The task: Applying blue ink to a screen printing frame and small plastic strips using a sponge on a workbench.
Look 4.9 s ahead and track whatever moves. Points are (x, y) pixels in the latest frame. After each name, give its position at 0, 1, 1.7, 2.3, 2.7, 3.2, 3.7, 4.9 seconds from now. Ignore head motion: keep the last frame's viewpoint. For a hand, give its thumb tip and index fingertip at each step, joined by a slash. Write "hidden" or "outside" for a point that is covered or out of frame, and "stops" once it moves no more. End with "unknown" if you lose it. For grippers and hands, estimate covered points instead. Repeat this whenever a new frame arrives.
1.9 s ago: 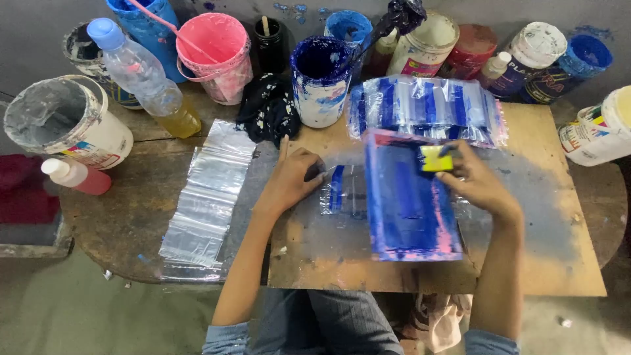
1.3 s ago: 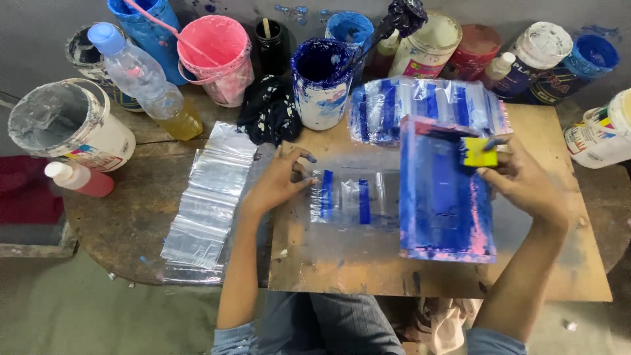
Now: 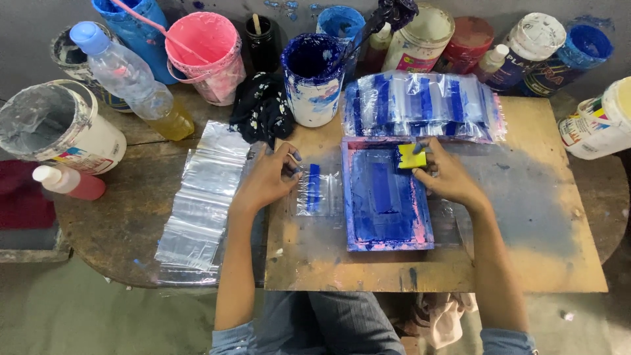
blue ink-stained screen printing frame: (386, 194) (441, 181) (465, 152) (453, 157) (444, 175) (399, 219) (395, 216) (391, 217)
small yellow sponge squeegee: (411, 157) (474, 145) (512, 135) (502, 137) (485, 144) (421, 173) (419, 175) (415, 176)
clear plastic strip with blue bars: (323, 192) (348, 191) (363, 192) (359, 211) (359, 214) (325, 217) stops
left hand: (300, 179)/(298, 162) (304, 171)/(294, 154) (387, 257)/(385, 215) (399, 286)/(413, 249) (310, 221)/(305, 188) (307, 228)/(306, 198) (307, 228)/(303, 197) (305, 227)/(299, 197)
right hand: (415, 172)/(416, 151) (472, 165)/(477, 144) (508, 149)/(520, 132) (498, 151)/(509, 135) (483, 162)/(493, 142) (424, 191)/(421, 173) (420, 192)/(422, 177) (419, 194)/(419, 175)

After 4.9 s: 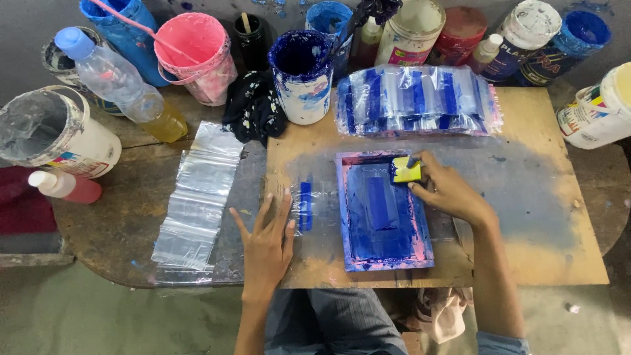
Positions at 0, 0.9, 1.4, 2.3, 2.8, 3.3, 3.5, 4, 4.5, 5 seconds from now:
small yellow sponge squeegee: (406, 170) (401, 168) (409, 162) (377, 162) (375, 163) (375, 163) (375, 167) (376, 180) (377, 198) (382, 198)
left hand: (296, 224)/(288, 194) (376, 263)/(348, 201) (364, 242)/(349, 196) (366, 152)/(369, 151) stops
right hand: (410, 188)/(410, 168) (398, 167)/(410, 142) (413, 159)/(415, 146) (385, 165)/(380, 158) (384, 164)/(385, 159) (385, 165)/(382, 163) (383, 171)/(382, 168) (388, 184)/(384, 180) (390, 203)/(383, 199) (395, 201)/(390, 199)

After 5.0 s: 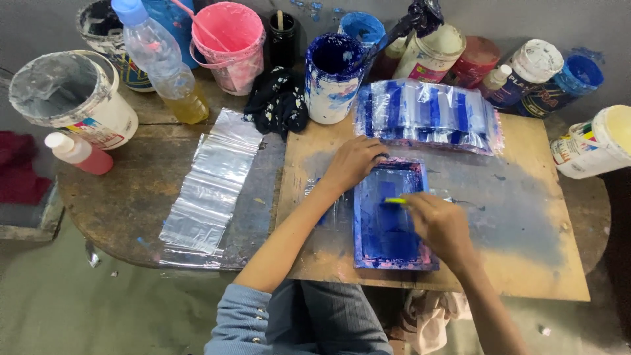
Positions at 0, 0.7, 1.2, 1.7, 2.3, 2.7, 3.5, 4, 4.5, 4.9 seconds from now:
small yellow sponge squeegee: (395, 201) (390, 169) (390, 176) (390, 198) (389, 220) (389, 231) (395, 238) (406, 215) (404, 209) (409, 209)
right hand: (408, 206)/(403, 203) (402, 168)/(399, 171) (401, 175)/(396, 178) (402, 200)/(396, 202) (407, 226)/(399, 228) (411, 238)/(400, 235) (417, 243)/(403, 238) (412, 219)/(407, 210) (411, 214)/(406, 200) (418, 211)/(413, 201)

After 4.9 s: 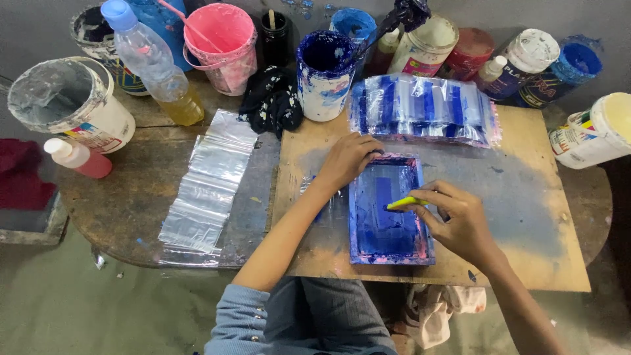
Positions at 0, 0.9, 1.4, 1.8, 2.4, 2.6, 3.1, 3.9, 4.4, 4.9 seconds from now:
small yellow sponge squeegee: (403, 203) (402, 219) (395, 229) (391, 225) (388, 203) (387, 197) (385, 180) (385, 160) (401, 156) (403, 165)
right hand: (413, 205)/(408, 195) (407, 216)/(400, 205) (397, 231)/(393, 219) (396, 225)/(391, 213) (390, 203)/(392, 195) (389, 195)/(389, 187) (386, 177)/(387, 168) (388, 160)/(390, 151) (407, 152)/(409, 147) (411, 161)/(411, 149)

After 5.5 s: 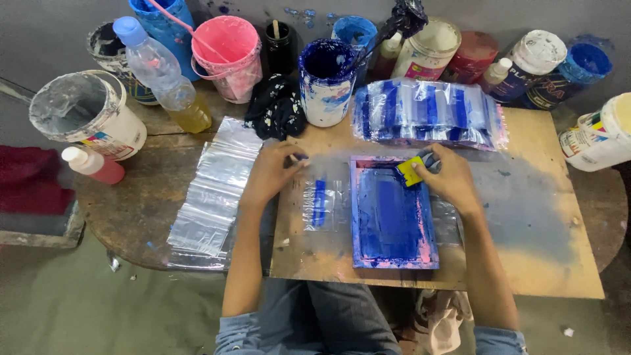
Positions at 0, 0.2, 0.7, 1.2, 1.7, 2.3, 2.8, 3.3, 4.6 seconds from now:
blue ink-stained screen printing frame: (393, 212) (393, 212) (394, 213) (394, 213) (393, 212) (395, 210) (396, 209) (396, 209) (434, 188)
small yellow sponge squeegee: (411, 171) (411, 171) (413, 172) (414, 171) (414, 171) (416, 171) (418, 171) (418, 171) (464, 154)
clear plastic strip with blue bars: (328, 204) (328, 205) (331, 205) (330, 204) (330, 203) (332, 203) (333, 202) (333, 203) (351, 203)
left hand: (305, 163)/(307, 159) (304, 177)/(305, 172) (312, 186)/(314, 181) (309, 190)/(310, 173) (305, 189)/(306, 173) (305, 188)/(305, 172) (304, 188)/(305, 173) (304, 188)/(303, 174) (299, 178)/(301, 175)
right hand: (414, 168)/(420, 159) (413, 170)/(419, 158) (418, 189)/(420, 161) (422, 194)/(421, 167) (420, 194)/(418, 166) (423, 194)/(420, 166) (425, 193)/(420, 166) (424, 194)/(421, 167) (467, 181)/(467, 152)

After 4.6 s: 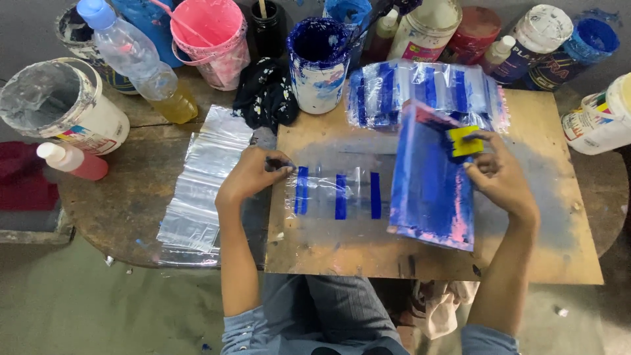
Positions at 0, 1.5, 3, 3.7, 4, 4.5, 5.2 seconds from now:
blue ink-stained screen printing frame: (433, 177) (407, 196) stops
small yellow sponge squeegee: (464, 141) (430, 154) (424, 155) (410, 153) (404, 153) (403, 157) (403, 174)
left hand: (292, 170)/(294, 167) (279, 137)/(275, 139) (378, 154)/(393, 141) (368, 151)/(384, 144) (370, 151)/(384, 144) stops
right hand: (468, 169)/(468, 138) (436, 179)/(430, 148) (427, 157)/(435, 138) (418, 155)/(421, 151) (416, 155)/(418, 152) (416, 159)/(412, 159) (420, 178)/(410, 176)

